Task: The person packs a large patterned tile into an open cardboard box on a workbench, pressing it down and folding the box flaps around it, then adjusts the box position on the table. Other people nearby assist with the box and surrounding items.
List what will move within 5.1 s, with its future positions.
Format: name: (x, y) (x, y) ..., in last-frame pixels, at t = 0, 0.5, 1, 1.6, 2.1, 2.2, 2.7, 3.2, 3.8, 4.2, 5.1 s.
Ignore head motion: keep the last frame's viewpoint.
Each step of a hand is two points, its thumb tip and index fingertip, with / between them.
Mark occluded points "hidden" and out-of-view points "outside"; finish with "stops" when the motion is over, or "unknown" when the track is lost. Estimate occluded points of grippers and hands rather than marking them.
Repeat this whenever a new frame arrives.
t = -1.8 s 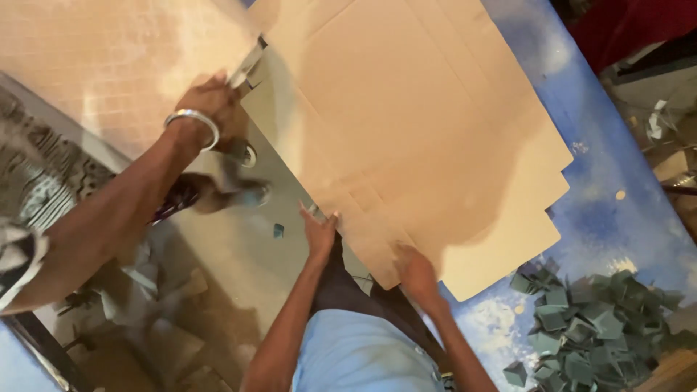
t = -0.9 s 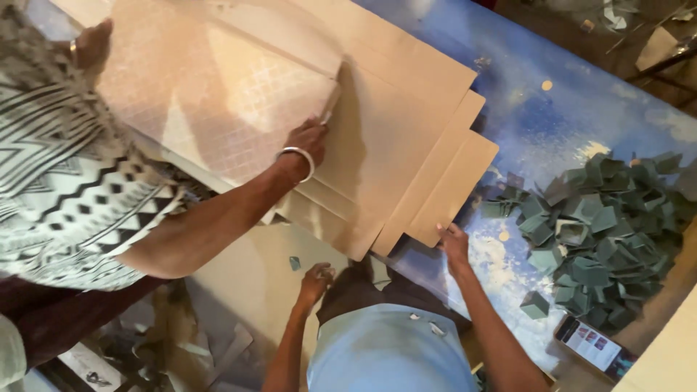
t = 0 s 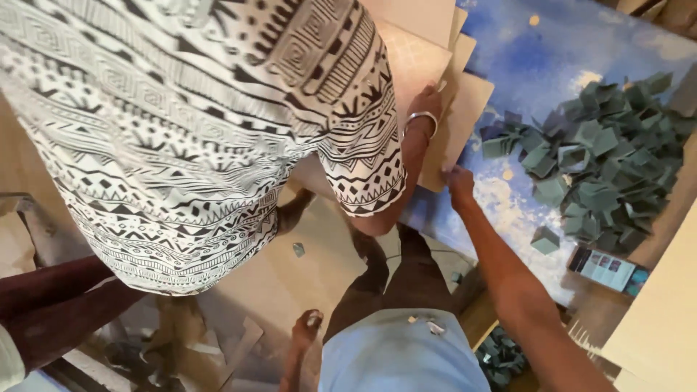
cardboard box: (452, 98) (387, 61) (387, 61) (387, 61) (387, 61) (387, 61) (387, 61) (387, 61) (387, 61) (387, 61) (382, 56)
dark green corner protector: hidden hidden (548, 175) (529, 209) (347, 129) (300, 117) (227, 57) (239, 50) (242, 58) (250, 55) (238, 54)
dark green corner protector: hidden hidden hidden (538, 185) (467, 154) (463, 155) (464, 141) (454, 133) (469, 146) stops
left hand: (323, 313)/(320, 311) (351, 289)/(346, 284) (460, 270)/(453, 259) (529, 210)/(526, 195) (337, 125)/(336, 131) (289, 108)/(288, 116) (223, 55)/(221, 63) (242, 48)/(232, 54) (238, 45)/(255, 73) (246, 47)/(258, 74) (236, 58)/(229, 66)
right hand: (445, 168)/(443, 171) (479, 194)/(479, 184) (556, 170)/(564, 167) (533, 183)/(528, 185) (465, 160)/(461, 163) (456, 154)/(454, 155) (473, 127)/(464, 137) (465, 122)/(455, 128) (479, 120)/(464, 147) (475, 118)/(471, 141) (471, 147)/(468, 149)

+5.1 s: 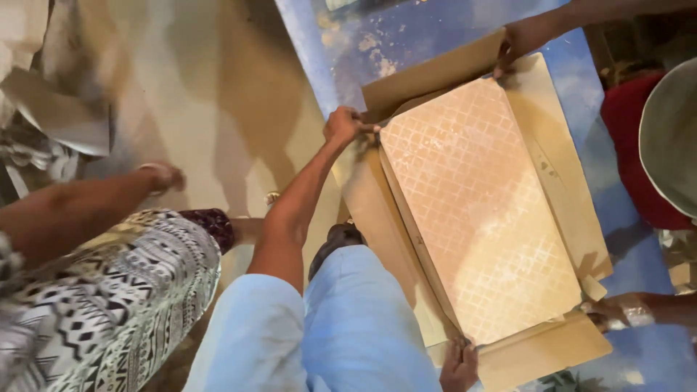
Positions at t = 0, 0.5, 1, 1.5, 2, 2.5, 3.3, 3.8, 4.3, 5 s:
cardboard box: (474, 212) (464, 226) (451, 217) (460, 215) (466, 219) (470, 226) (629, 217) hidden hidden hidden
large patterned tile: (479, 209) (479, 209) (479, 209) (479, 209) (479, 209) (483, 234) (636, 208) hidden hidden hidden
cardboard box: hidden hidden hidden hidden hidden outside outside outside (553, 324) (409, 198)
left hand: (376, 131)/(363, 126) (370, 151)/(385, 124) (375, 134)/(361, 147) (375, 142)/(361, 144) (363, 108)/(364, 125) (411, 266)/(438, 268) (424, 371)/(433, 359) outside/(485, 388) (443, 292)/(428, 291) (411, 259)/(401, 220)
right hand: (469, 348)/(465, 340) (468, 340)/(468, 348) (467, 344)/(449, 332) (463, 340)/(451, 341) (463, 347)/(453, 344) (464, 376)/(450, 357) outside outside (456, 383)/(462, 368) (460, 319)/(462, 305)

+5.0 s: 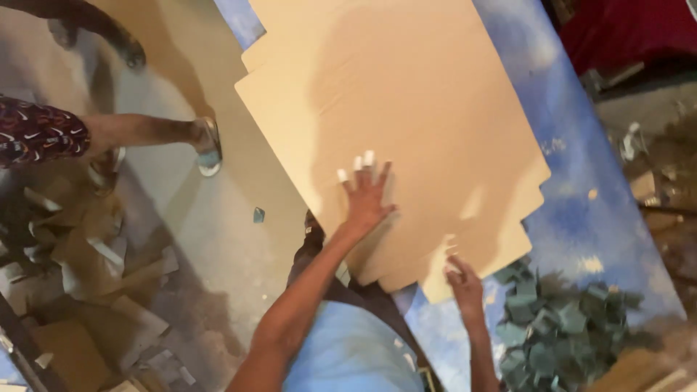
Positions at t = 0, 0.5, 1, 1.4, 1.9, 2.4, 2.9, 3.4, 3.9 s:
cardboard box: (392, 131) (394, 132) (380, 149) (397, 162) (416, 180) (421, 166) (431, 174) (407, 206) (407, 206)
left hand: (395, 205)/(384, 159) (418, 191)/(381, 131) (416, 199)/(383, 136) (396, 208)/(390, 165) (301, 214)/(303, 213) (420, 243)/(415, 233) (426, 257)/(432, 246) (296, 290)/(302, 280) (285, 305)/(290, 296)
right hand: (448, 270)/(452, 256) (513, 144)/(546, 130) (460, 185)/(459, 166) (484, 175)/(485, 160) (508, 177)/(512, 163) (497, 183)/(498, 172) (498, 192)/(500, 180) (408, 338)/(414, 329) outside

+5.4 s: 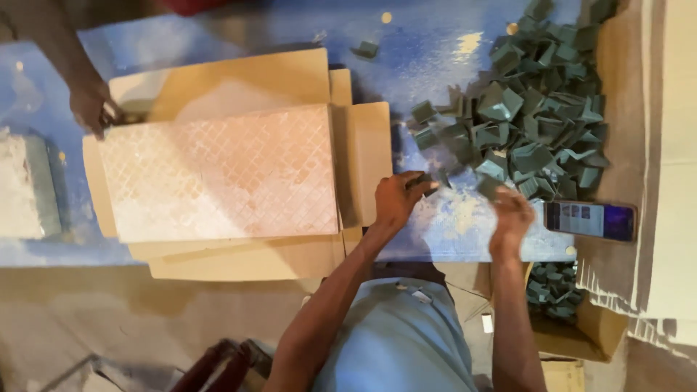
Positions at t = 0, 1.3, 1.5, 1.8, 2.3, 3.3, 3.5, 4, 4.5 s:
cardboard box: (234, 169) (234, 169) (234, 169) (234, 169) (247, 181) (280, 162) (281, 162) (260, 174) (227, 215)
large patterned tile: (220, 174) (220, 174) (220, 174) (220, 174) (220, 174) (220, 174) (220, 174) (220, 174) (228, 215)
dark green corner protector: (423, 182) (158, 254) (166, 255) (162, 259) (162, 258) hidden hidden hidden hidden
dark green corner protector: (490, 189) (403, 224) (424, 216) (414, 229) (405, 225) hidden hidden hidden hidden
left hand: (434, 186)/(424, 175) (155, 254)/(159, 260) (164, 253)/(171, 258) (161, 257)/(162, 260) (159, 260)/(164, 259) (186, 240)/(198, 245) (192, 245)/(198, 252) (164, 251)/(173, 262) (285, 276)/(247, 254)
right hand: (511, 197)/(504, 195) (399, 226)/(412, 222) (422, 225)/(433, 233) (419, 233)/(429, 233) (403, 233)/(410, 224) (426, 194)/(419, 196) (425, 194)/(428, 198) (416, 206)/(417, 211) (372, 227)/(357, 228)

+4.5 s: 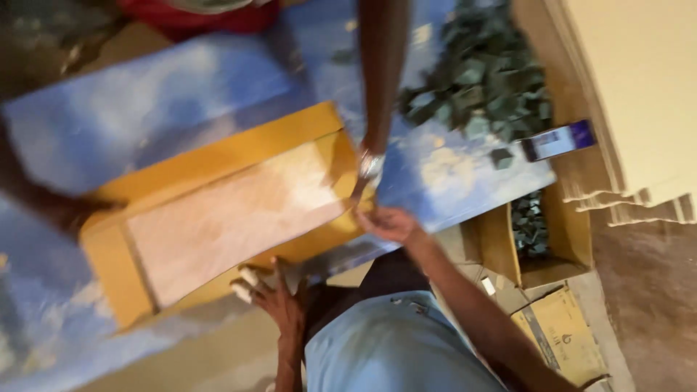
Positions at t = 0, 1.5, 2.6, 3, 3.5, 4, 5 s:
cardboard box: (637, 87) (469, 54) (294, 192) (303, 190) (309, 164) stops
dark green corner protector: (501, 158) (501, 158) (501, 158) (501, 158) (501, 158) (501, 158) (587, 157)
left hand: (303, 275)/(263, 260) (435, 146)/(390, 145) (341, 210)/(278, 209) (350, 208)/(285, 204) (362, 211)/(337, 197) (373, 211)/(371, 205) (589, 186)/(564, 187)
right hand: (377, 203)/(362, 209) (477, 174)/(466, 166) (333, 98)/(320, 78) (330, 133)/(310, 115) (486, 242)/(478, 234) (583, 198)/(583, 191) (573, 153)/(566, 163)

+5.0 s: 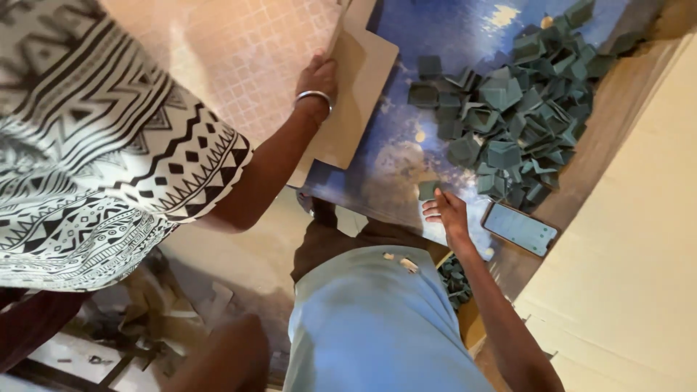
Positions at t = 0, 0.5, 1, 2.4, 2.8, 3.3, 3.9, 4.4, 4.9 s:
dark green corner protector: (429, 191) (424, 214) (358, 237) (52, 79) (34, 77) (62, 89) (52, 82) (70, 80) (100, 94)
dark green corner protector: hidden hidden (425, 92) (284, 150) (290, 149) (289, 148) (322, 153) (318, 153) (317, 157)
left hand: (323, 161)/(320, 158) (405, 203)/(421, 211) (351, 234)/(348, 231) (23, 67)/(25, 79) (9, 65)/(16, 76) (29, 76)/(42, 85) (9, 75)/(18, 80) (30, 78)/(29, 79) (61, 96)/(60, 106)
right hand: (438, 190)/(432, 199) (435, 223)/(426, 213) (429, 91)/(439, 87) (283, 147)/(286, 152) (282, 140)/(286, 154) (283, 147)/(294, 144) (314, 158)/(330, 158) (312, 157)/(323, 159) (313, 166)/(316, 159)

